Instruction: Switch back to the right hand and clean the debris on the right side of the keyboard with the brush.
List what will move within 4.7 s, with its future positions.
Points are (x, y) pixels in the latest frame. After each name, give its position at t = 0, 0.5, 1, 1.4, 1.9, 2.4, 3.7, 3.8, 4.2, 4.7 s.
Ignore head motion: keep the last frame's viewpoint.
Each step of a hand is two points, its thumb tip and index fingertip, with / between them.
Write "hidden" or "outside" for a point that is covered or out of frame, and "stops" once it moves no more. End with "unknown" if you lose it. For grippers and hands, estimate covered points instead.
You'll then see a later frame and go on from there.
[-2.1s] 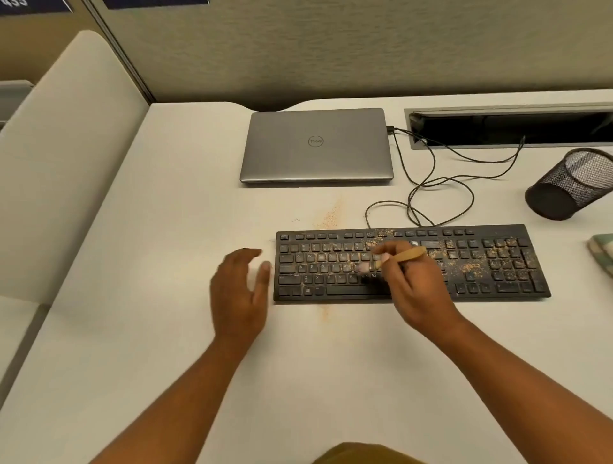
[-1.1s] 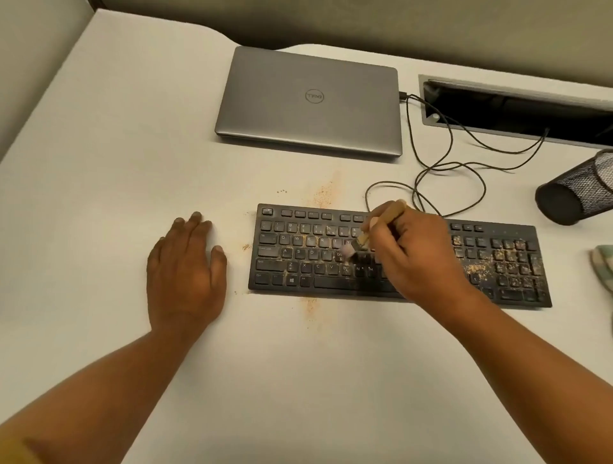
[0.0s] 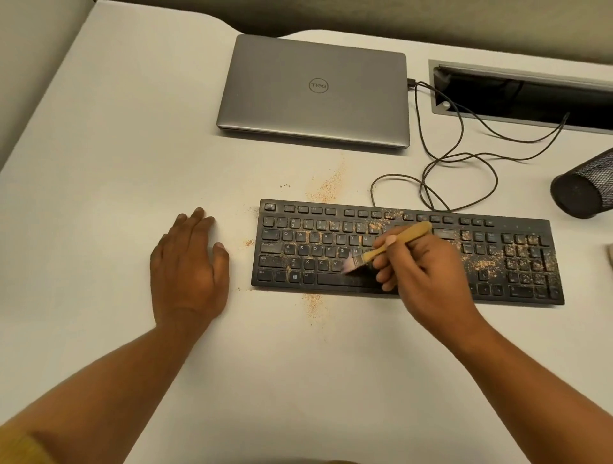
small wooden-handled paintbrush: (385, 248) (430, 201) (406, 215) (429, 201) (446, 200) (450, 199) (409, 214) (414, 211) (397, 230) (391, 239)
right hand: (395, 233)/(375, 246) (440, 191)/(422, 196) (411, 200)/(397, 214) (435, 191)/(419, 205) (450, 192)/(434, 197) (459, 186)/(441, 200) (422, 202)/(403, 213) (424, 200)/(402, 211) (408, 213)/(389, 228) (400, 222)/(382, 239)

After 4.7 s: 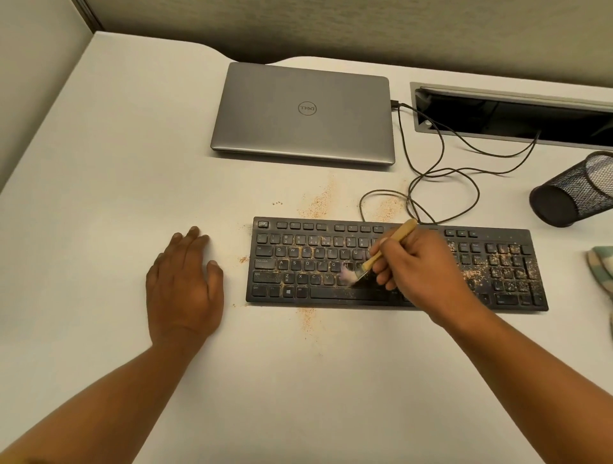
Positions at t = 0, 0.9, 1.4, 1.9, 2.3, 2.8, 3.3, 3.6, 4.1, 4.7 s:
small wooden-handled paintbrush: (379, 253) (332, 270) (329, 244) (294, 264) (334, 241) (304, 251) (304, 274) (336, 261) (358, 265) (260, 284)
right hand: (387, 236)/(371, 253) (332, 261)/(315, 272) (337, 236)/(315, 245) (306, 253)/(286, 266) (343, 235)/(321, 244) (315, 237)/(297, 254) (308, 258)/(297, 281) (346, 248)/(323, 264) (369, 256)/(345, 266) (274, 275)/(253, 283)

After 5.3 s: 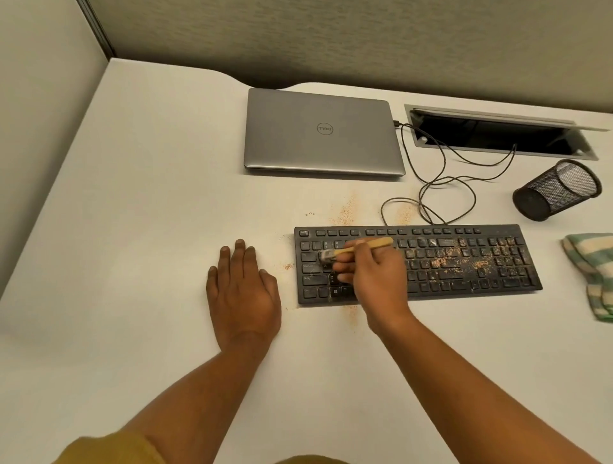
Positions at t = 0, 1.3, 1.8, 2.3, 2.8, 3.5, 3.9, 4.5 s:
small wooden-handled paintbrush: (355, 249) (323, 268) (363, 255) (382, 233) (400, 242) (409, 255) (400, 290) (366, 317)
right hand: (363, 241)/(345, 251) (335, 255)/(318, 269) (370, 248)/(351, 258) (394, 223)/(376, 233) (409, 228)/(393, 241) (414, 238)/(401, 258) (405, 285)/(389, 293) (372, 316)/(353, 310)

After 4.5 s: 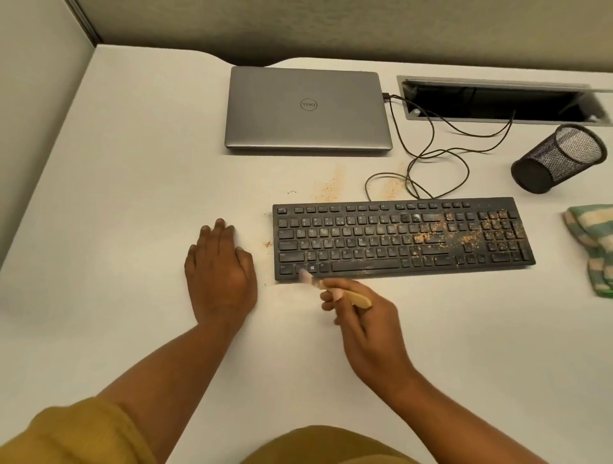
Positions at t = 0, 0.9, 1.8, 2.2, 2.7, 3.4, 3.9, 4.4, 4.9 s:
small wooden-handled paintbrush: (334, 290) (415, 241) (399, 252) (402, 255) (355, 253) (333, 248) (332, 242) (389, 282) (366, 291)
left hand: (236, 251)/(227, 230) (236, 251)/(226, 231) (255, 248)/(227, 230) (262, 249)/(226, 229) stops
right hand: (339, 289)/(322, 283) (423, 235)/(398, 242) (406, 240)/(384, 255) (415, 246)/(390, 255) (358, 247)/(340, 255) (336, 234)/(321, 254) (336, 230)/(319, 249) (395, 277)/(378, 277) (370, 290)/(353, 281)

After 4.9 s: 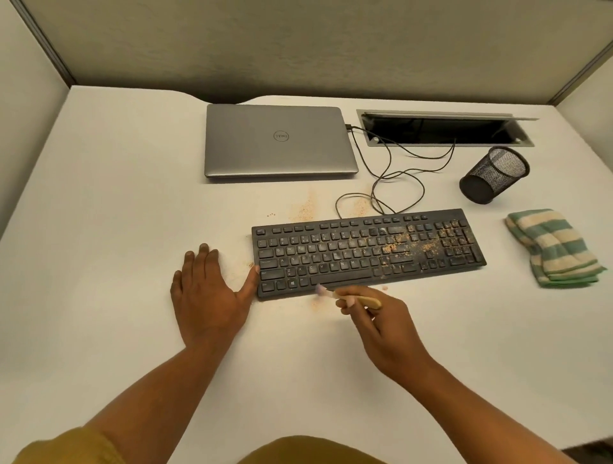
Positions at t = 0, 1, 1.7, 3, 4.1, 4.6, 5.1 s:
small wooden-handled paintbrush: (348, 298) (441, 283) (423, 233) (416, 235) (419, 247) (404, 230) (381, 212)
left hand: (251, 268)/(212, 255) (366, 281)/(337, 254) (380, 282)/(347, 251) stops
right hand: (351, 296)/(335, 290) (442, 281)/(430, 278) (425, 224)/(414, 235) (419, 222)/(409, 238) (420, 236)/(410, 254) (408, 224)/(395, 229) (382, 208)/(372, 218)

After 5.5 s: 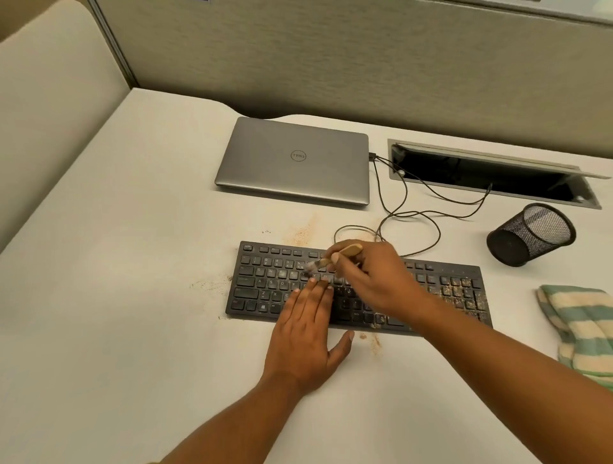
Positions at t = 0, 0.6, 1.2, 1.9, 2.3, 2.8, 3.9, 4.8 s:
small wooden-handled paintbrush: (332, 258) (322, 249) (342, 241) (364, 240) (364, 258) (362, 273) (371, 262) (397, 256)
right hand: (333, 252)/(324, 257) (319, 237)/(320, 250) (344, 231)/(336, 244) (365, 234)/(358, 242) (364, 249)/(356, 261) (360, 269)/(352, 273) (371, 253)/(362, 262) (399, 250)/(387, 257)

